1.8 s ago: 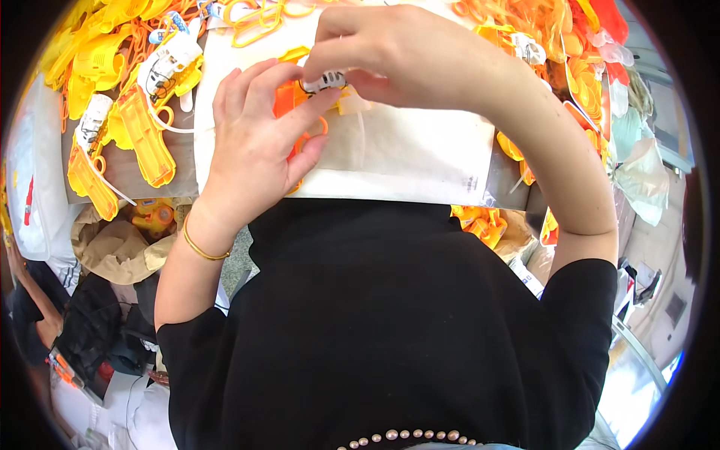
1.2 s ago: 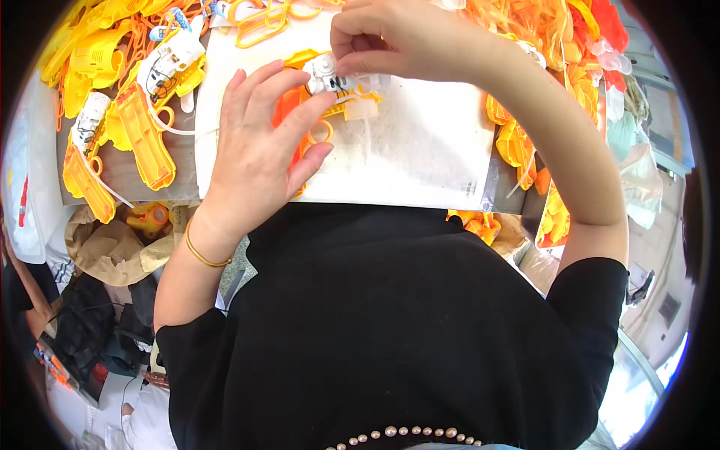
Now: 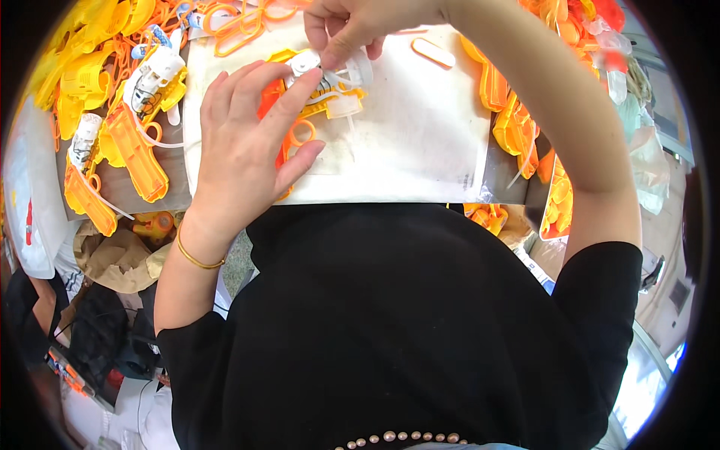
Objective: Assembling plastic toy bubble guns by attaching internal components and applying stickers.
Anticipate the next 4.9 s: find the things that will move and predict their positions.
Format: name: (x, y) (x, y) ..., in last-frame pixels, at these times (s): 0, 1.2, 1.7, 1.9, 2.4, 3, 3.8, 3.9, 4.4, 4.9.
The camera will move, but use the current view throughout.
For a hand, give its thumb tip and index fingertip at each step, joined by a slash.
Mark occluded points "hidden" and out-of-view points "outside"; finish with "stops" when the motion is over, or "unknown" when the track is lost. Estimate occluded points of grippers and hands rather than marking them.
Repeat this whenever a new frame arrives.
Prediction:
bubble gun half with orange battery box and white motor: (295, 99) (285, 99) (285, 99) (285, 99) (285, 99) (285, 99) (285, 99) (285, 99) (285, 99) (272, 138)
left hand: (308, 143)/(318, 79) (306, 106)/(311, 51) (325, 108)/(325, 44) (326, 100)/(313, 19) unknown
right hand: (322, 72)/(324, 56) (369, 81)/(376, 89) (350, 133)/(356, 135) (389, 120)/(394, 124) outside unknown

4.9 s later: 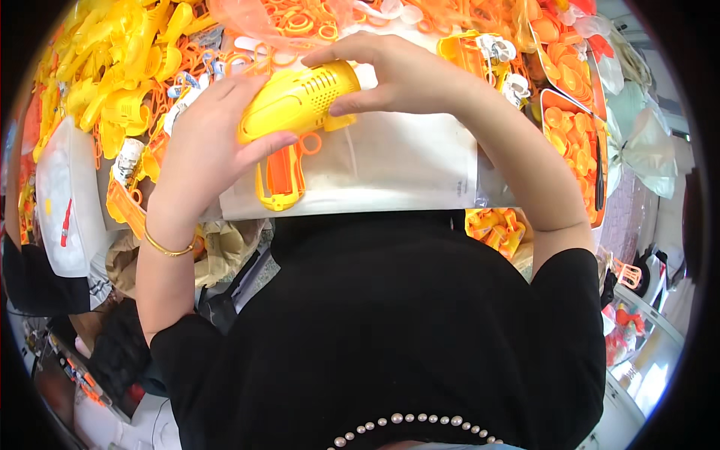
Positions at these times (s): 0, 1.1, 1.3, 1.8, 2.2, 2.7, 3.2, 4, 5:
bubble gun half with orange battery box and white motor: (286, 163) (291, 182) (317, 192) (273, 144) (308, 136) (378, 129) (289, 105) (260, 117) (314, 145)
yellow gun shell cover: (292, 103) (307, 117) (295, 137) (242, 128) (302, 205) (387, 158) (280, 162) (225, 126) (307, 177)
left hand: (285, 137)/(264, 76) (300, 147)/(272, 95) (302, 170)/(279, 117) (256, 179)/(256, 113) (315, 199)/(288, 120) (358, 198)/(334, 125) (325, 193)/(305, 112) (221, 145)/(254, 91) (306, 208)/(321, 114)
right hand: (334, 109)/(308, 64) (348, 134)/(355, 130) (328, 150)/(329, 134) (358, 213)/(339, 150) (393, 196)/(375, 133) (411, 162)/(401, 73) (393, 200)/(373, 73) (357, 181)/(342, 123) (353, 156)/(372, 146)

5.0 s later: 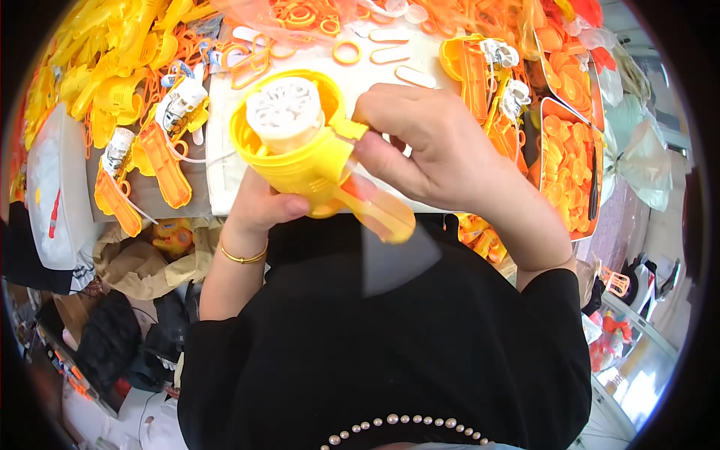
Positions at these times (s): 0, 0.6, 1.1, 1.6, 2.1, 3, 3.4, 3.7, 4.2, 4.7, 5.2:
bubble gun half with orange battery box and white motor: (309, 141) (317, 126) (259, 114) (283, 105) (357, 115) (351, 113) (357, 113) (372, 110) (370, 124) (337, 127) (292, 111)
yellow gun shell cover: (302, 174) (303, 140) (251, 149) (265, 127) (356, 142) (359, 146) (358, 152) (363, 153) (384, 155) (320, 153) (277, 127)
left hand: (300, 207)/(319, 108) (318, 155)/(299, 82) (259, 163)/(237, 91) (276, 170)/(275, 97) (365, 164)/(329, 93) (381, 174)/(347, 79) (395, 185)/(364, 77) (391, 179)/(366, 73) (368, 195)/(348, 111) (308, 133)/(288, 62) (235, 105)/(252, 58)
right hand: (350, 155)/(371, 145) (347, 144)/(363, 140) (362, 197)/(343, 132) (340, 172)/(331, 142) (368, 143)/(369, 59) (373, 150)/(428, 135) (371, 146)/(420, 125) (374, 139)/(416, 96) (415, 102)/(411, 85) outside (488, 26)/(490, 22)

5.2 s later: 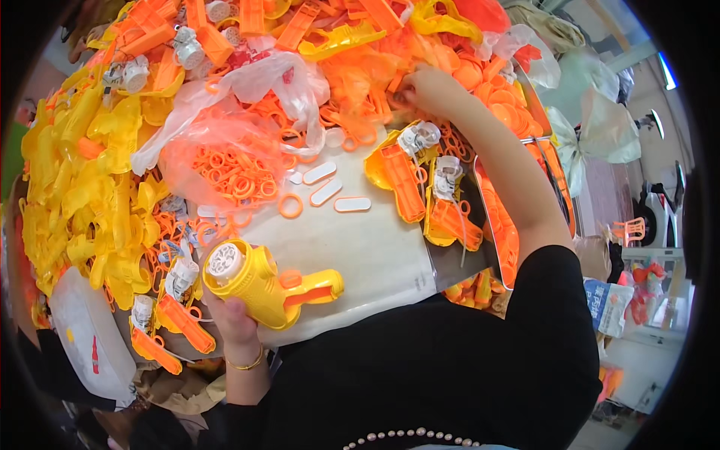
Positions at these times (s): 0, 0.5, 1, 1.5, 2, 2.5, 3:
bubble gun half with orange battery box and white motor: (264, 281) (259, 290) (255, 285) (251, 284) (283, 288) (278, 279) (279, 277)
yellow gun shell cover: (259, 297) (252, 303) (251, 300) (247, 297) (276, 295) (272, 285) (274, 287)
left hand: (224, 298)/(220, 240) (223, 310)/(218, 247) (219, 305)/(210, 252) (215, 304)/(207, 250) (264, 275)/(269, 242) stops
right hand: (405, 96)/(405, 89) (413, 96)/(409, 88) (395, 87)/(398, 73) (415, 103)/(414, 99) (319, 34)/(315, 31) (300, 28)/(295, 21) (285, 29)/(280, 19)

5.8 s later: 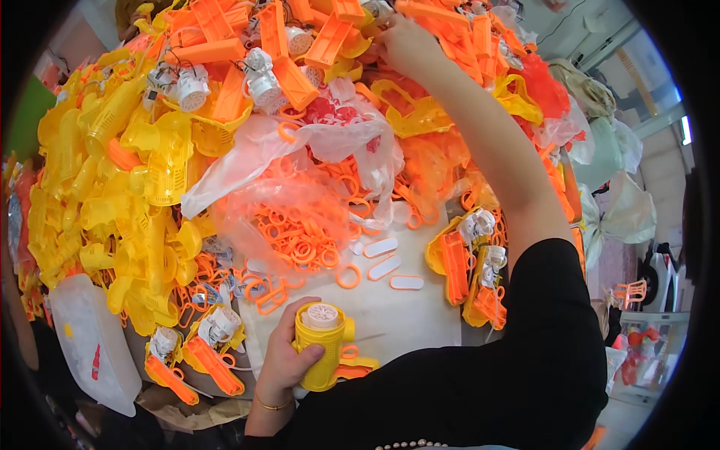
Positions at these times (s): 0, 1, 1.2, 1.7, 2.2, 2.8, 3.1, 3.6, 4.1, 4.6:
bubble gun half with orange battery box and white motor: (328, 344) (330, 344) (329, 345) (331, 344) (334, 340) (332, 358) (298, 375) (347, 390) (366, 401) (364, 409)
yellow gun shell cover: (322, 354) (323, 356) (322, 357) (323, 358) (324, 353) (323, 366) (293, 386) (338, 402) (358, 400) (352, 403)
large orange nozzle cap: hidden hidden hidden hidden hidden (393, 92) (377, 320) (389, 330) (367, 378) (341, 363)
left hand: (322, 350)/(315, 302) (328, 353)/(319, 304) (328, 354)/(319, 305) (329, 353)/(320, 304) (329, 345)/(320, 300) (321, 365)/(311, 306) (288, 398)/(255, 323) (357, 408)/(326, 348) (364, 399)/(340, 317) (323, 393)/(325, 334)
right hand: (377, 46)/(376, 38) (354, 42)/(357, 36) (348, 39)/(352, 33) (339, 47)/(345, 54) (351, 58)/(362, 59) (399, 114)/(401, 94) (379, 319)/(379, 300) (393, 359)/(369, 323) (391, 389)/(348, 376) (353, 390)/(351, 351)

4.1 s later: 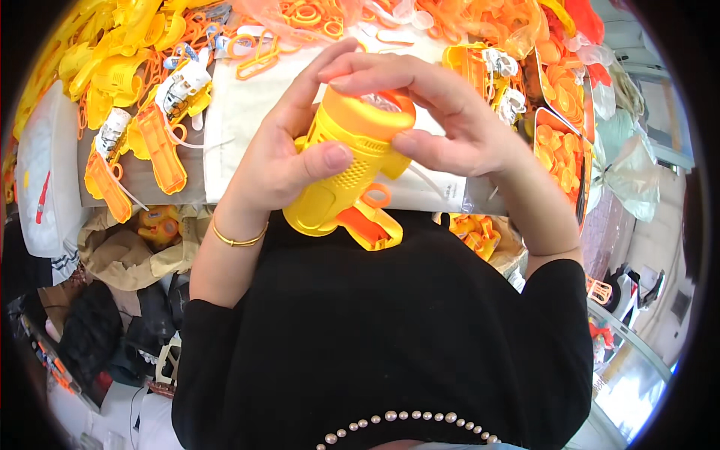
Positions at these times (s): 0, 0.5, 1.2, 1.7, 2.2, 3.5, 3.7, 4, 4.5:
bubble gun half with orange battery box and white motor: (351, 180) (348, 185) (317, 158) (271, 139) (272, 133) (260, 93) (252, 97) (274, 77) (217, 117)
yellow gun shell cover: (340, 174) (331, 168) (311, 191) (256, 151) (253, 127) (230, 90) (223, 101) (245, 75) (203, 166)
large orange nozzle cap: (369, 109) (335, 79) (305, 140) (242, 84) (249, 76) (205, 24) (188, 32) (210, 5) (109, 108)
small orange ring: (355, 51) (355, 51) (350, 70) (342, 96) (356, 162) (281, 42) (275, 45) (312, 18) (196, 106)
left hand: (356, 152)/(345, 51) (297, 108)/(323, 48) (349, 188)/(273, 79) (255, 109)/(232, 66) (306, 129)/(239, 52) (258, 123)/(241, 75) (226, 142)/(257, 71) (261, 114)/(259, 61) (179, 237)/(239, 83)
right hand: (399, 146)/(342, 95) (336, 158)/(357, 56) (358, 91)/(359, 77) (351, 99)/(345, 78) (373, 157)/(369, 140) (346, 173)/(329, 115) (348, 179)/(327, 113) (318, 120)/(331, 91) (368, 218)/(334, 129)

